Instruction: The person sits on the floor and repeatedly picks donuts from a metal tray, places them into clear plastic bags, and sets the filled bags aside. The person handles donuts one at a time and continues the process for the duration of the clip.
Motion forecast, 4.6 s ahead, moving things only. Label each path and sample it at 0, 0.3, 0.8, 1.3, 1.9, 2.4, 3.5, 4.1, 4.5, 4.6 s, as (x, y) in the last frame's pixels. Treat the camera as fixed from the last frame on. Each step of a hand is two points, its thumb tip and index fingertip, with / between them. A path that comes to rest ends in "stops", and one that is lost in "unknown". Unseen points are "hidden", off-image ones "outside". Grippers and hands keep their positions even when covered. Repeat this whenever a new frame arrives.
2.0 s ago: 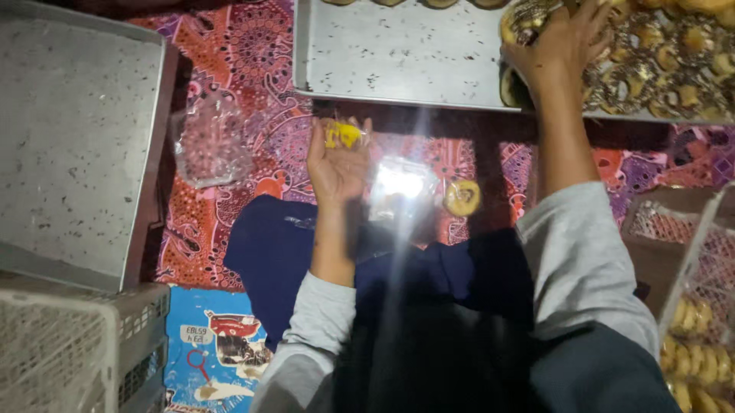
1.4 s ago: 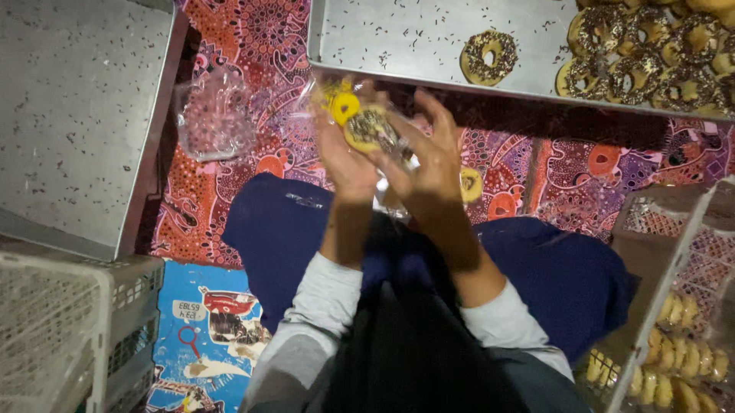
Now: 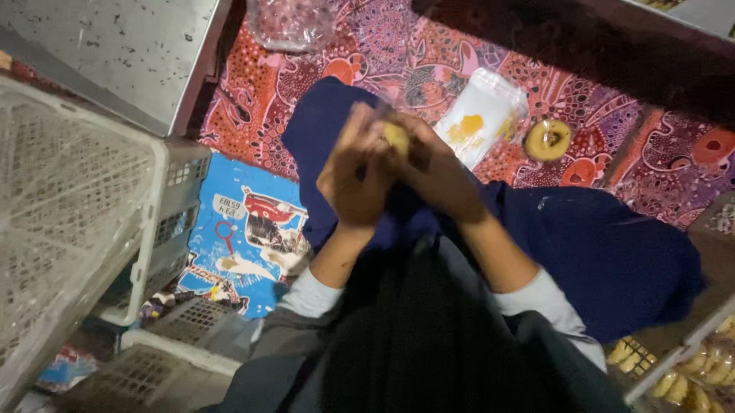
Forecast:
chocolate sprinkle donut: (394, 139) (390, 160) (425, 110) (505, 128) (586, 146) stops
clear bag with yellow logo: (392, 134) (389, 153) (425, 112) (505, 129) (586, 146) stops
chocolate sprinkle donut: outside outside outside outside outside outside (507, 53) (385, 149) (384, 149) (397, 129)
clear bag with yellow logo: hidden hidden hidden hidden (569, 41) (495, 30) (481, 49) (374, 151) (370, 143) (391, 124)
left hand: (364, 145)/(347, 127) (360, 129)/(365, 126) (412, 129)/(410, 132) (504, 105)/(510, 100) (541, 84)/(536, 76) outside/(478, 2) (482, 114)/(484, 76) (360, 137)/(364, 127) (355, 133)/(356, 118) (368, 135)/(362, 119)
right hand: (399, 151)/(392, 124) (415, 119)/(395, 118) (457, 119)/(459, 113) (568, 107)/(610, 93) (551, 84)/(560, 62) (680, 15)/outside (494, 82)/(509, 34) (384, 151)/(378, 131) (412, 126)/(409, 103) (398, 149)/(394, 118)

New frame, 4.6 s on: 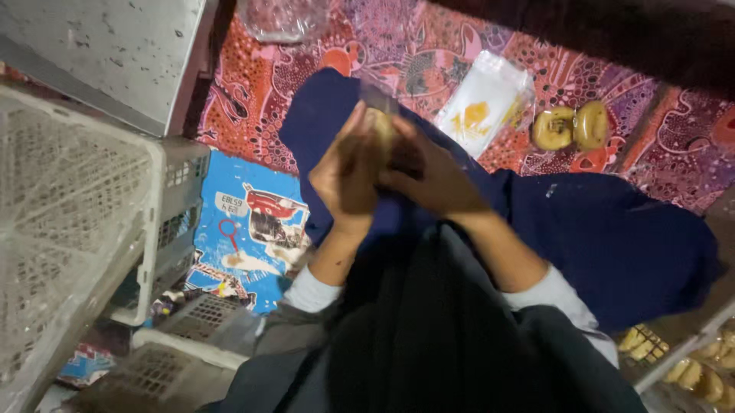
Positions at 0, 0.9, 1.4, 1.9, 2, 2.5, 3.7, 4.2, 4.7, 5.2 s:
bagged yellow donut: (554, 128) (554, 128) (568, 122) (590, 122) (602, 119) outside hidden hidden hidden hidden
chocolate sprinkle donut: (590, 125) (590, 125) (590, 128) (589, 132) (604, 130) outside hidden hidden hidden hidden
clear bag with yellow logo: (590, 125) (590, 125) (590, 128) (589, 132) (604, 130) outside hidden hidden hidden hidden
chocolate sprinkle donut: (378, 138) (468, 129) (565, 138) (573, 144) (585, 142) outside hidden hidden hidden hidden
clear bag with yellow logo: (378, 126) (473, 129) (570, 137) (581, 144) (594, 143) outside hidden hidden hidden hidden
chocolate sprinkle donut: hidden hidden hidden hidden hidden hidden hidden outside outside (619, 55)
clear bag with yellow logo: hidden hidden hidden hidden hidden hidden (623, 125) (633, 95) (564, 25) (536, 13)
clear bag with yellow logo: hidden hidden hidden hidden hidden hidden (597, 51) (565, 50) stops
left hand: (354, 141)/(346, 124) (451, 151)/(447, 148) (559, 163)/(547, 120) (549, 132)/(548, 116) (570, 129)/(566, 117) (591, 117)/(609, 94) (626, 102)/(648, 74) (633, 67)/(636, 48) outside outside
right hand: (387, 152)/(383, 119) (499, 116)/(496, 119) (598, 122)/(598, 121) (657, 136)/(658, 128) (647, 141)/(663, 122) outside (714, 152)/outside (651, 127)/(663, 103) unknown

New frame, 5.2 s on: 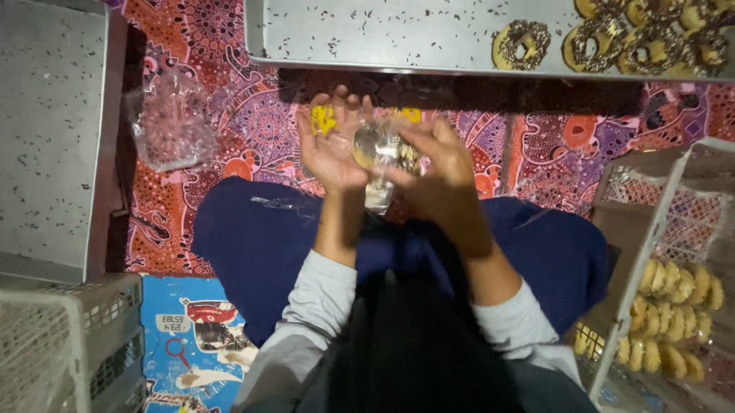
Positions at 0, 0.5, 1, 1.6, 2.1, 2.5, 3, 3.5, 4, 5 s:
chocolate sprinkle donut: (385, 149) (376, 182) (362, 154) (334, 189) (264, 295) (272, 292) (283, 287) (279, 267) (244, 222) (456, 214)
clear bag with yellow logo: (335, 123) (327, 120) (341, 117) (335, 173) (269, 272) (277, 274) (289, 278) (280, 258) (248, 220) (456, 215)
clear bag with yellow logo: (405, 116) (405, 116) (405, 116) (405, 116) (405, 116) (405, 116) (405, 116) (405, 116) (405, 116) (432, 123)
left hand: (296, 112)/(322, 96) (313, 124)/(314, 107) (344, 146)/(360, 127) (322, 214)/(318, 204) (222, 280)/(227, 275) (229, 272)/(242, 262) (248, 277)/(256, 266) (228, 267)/(234, 249) (213, 264)/(221, 263) (429, 115)/(426, 110)
right hand: (379, 173)/(394, 124) (369, 200)/(377, 156) (356, 177)/(361, 144) (348, 209)/(352, 176) (320, 228)/(314, 216) (268, 273)/(268, 271) (259, 248)/(248, 228) (295, 259)/(290, 248) (272, 223)/(274, 222) (462, 163)/(467, 151)

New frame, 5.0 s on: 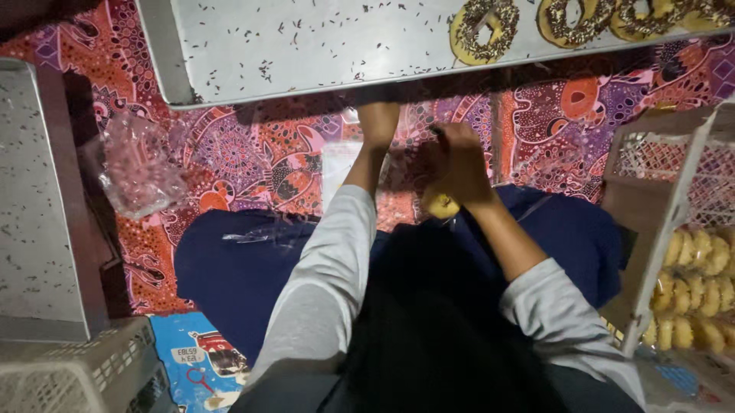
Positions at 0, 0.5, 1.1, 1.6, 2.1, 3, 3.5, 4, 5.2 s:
chocolate sprinkle donut: (483, 30) (483, 30) (483, 30) (483, 30) (483, 30) (336, 148) (240, 334) hidden (243, 314)
clear bag with yellow logo: (399, 108) (414, 107) (395, 161) (360, 155) (319, 130) (303, 141) (227, 349) hidden (236, 312)
left hand: (393, 95)/(389, 90) (403, 103)/(400, 102) (381, 138)/(380, 135) (333, 133)/(319, 129) (287, 118)/(299, 114) (294, 154)/(298, 108) (199, 339)/(208, 326) (222, 320)/(231, 303) (209, 306)/(216, 300)
right hand: (435, 150)/(438, 135) (428, 109)/(432, 101) (424, 175)/(419, 147) (436, 115)/(432, 100) outside (320, 193)/(329, 136) (229, 335)/(236, 312) (211, 339)/(187, 318) (230, 292)/(236, 292)

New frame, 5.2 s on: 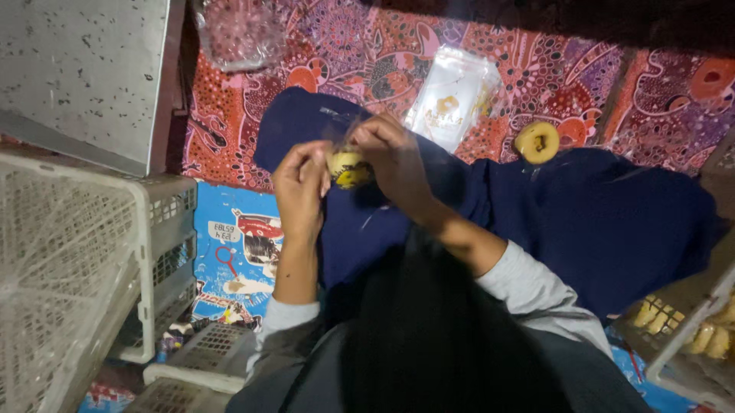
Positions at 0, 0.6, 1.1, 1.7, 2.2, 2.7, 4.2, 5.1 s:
chocolate sprinkle donut: (349, 168) (354, 128) (572, 138) (553, 152) stops
clear bag with yellow logo: (349, 161) (353, 128) (572, 138) (553, 152) stops
chocolate sprinkle donut: outside outside outside outside outside hidden (323, 188) (337, 166)
clear bag with yellow logo: hidden hidden hidden (478, 47) (497, 45) (439, 22) (330, 179) (338, 157)
left hand: (323, 146)/(329, 144) (337, 147)/(340, 149) (465, 63)/(470, 57) (472, 26)/outside (476, 16)/outside (399, 1)/outside (317, 164)/(321, 153) (304, 153)/(311, 156)
right hand: (358, 133)/(357, 139) (386, 130)/(388, 133) (572, 113)/(584, 109) (541, 34)/outside (537, 61)/(537, 47) unknown

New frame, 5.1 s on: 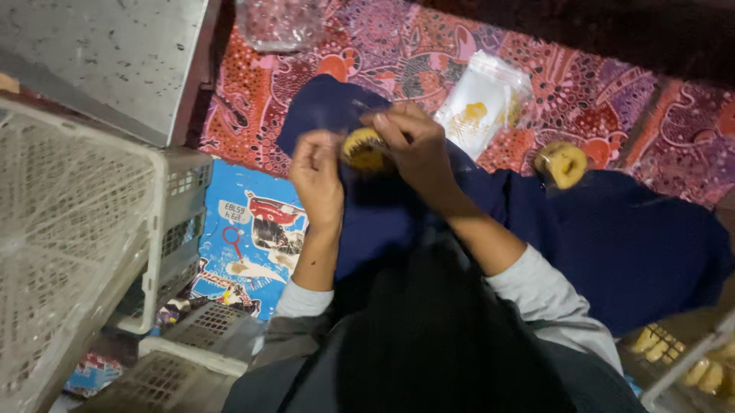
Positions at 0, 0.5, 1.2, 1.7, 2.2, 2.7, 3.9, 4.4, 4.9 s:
chocolate sprinkle donut: (550, 159) (550, 159) (587, 148) (567, 158) outside hidden hidden hidden hidden
clear bag with yellow logo: (550, 159) (550, 159) (587, 148) (567, 158) outside hidden hidden hidden hidden
chocolate sprinkle donut: (566, 166) (566, 166) (595, 151) (572, 160) outside hidden hidden hidden hidden
clear bag with yellow logo: (566, 166) (566, 166) (595, 151) (572, 160) outside hidden hidden hidden hidden
chocolate sprinkle donut: (366, 150) (440, 141) (596, 152) (580, 162) outside hidden hidden hidden hidden
clear bag with yellow logo: (364, 145) (433, 143) (595, 152) (576, 162) outside hidden hidden hidden hidden
clear bag with yellow logo: hidden hidden hidden hidden hidden (512, 98) (508, 81) (566, 66) (588, 39)
left hand: (330, 138)/(337, 142) (409, 165)/(412, 163) (576, 147)/(573, 139) (544, 178)/(551, 176) (594, 178)/(593, 165) (523, 71)/(521, 71) (500, 88)/(493, 59) (527, 71)/(531, 64) (579, 50)/(573, 10)
right hand: (383, 124)/(374, 125) (457, 151)/(462, 140) (603, 151)/(632, 132) (591, 147)/(624, 116) outside outside (535, 88)/(532, 79) (610, 85)/(623, 68) (592, 103)/(600, 77)

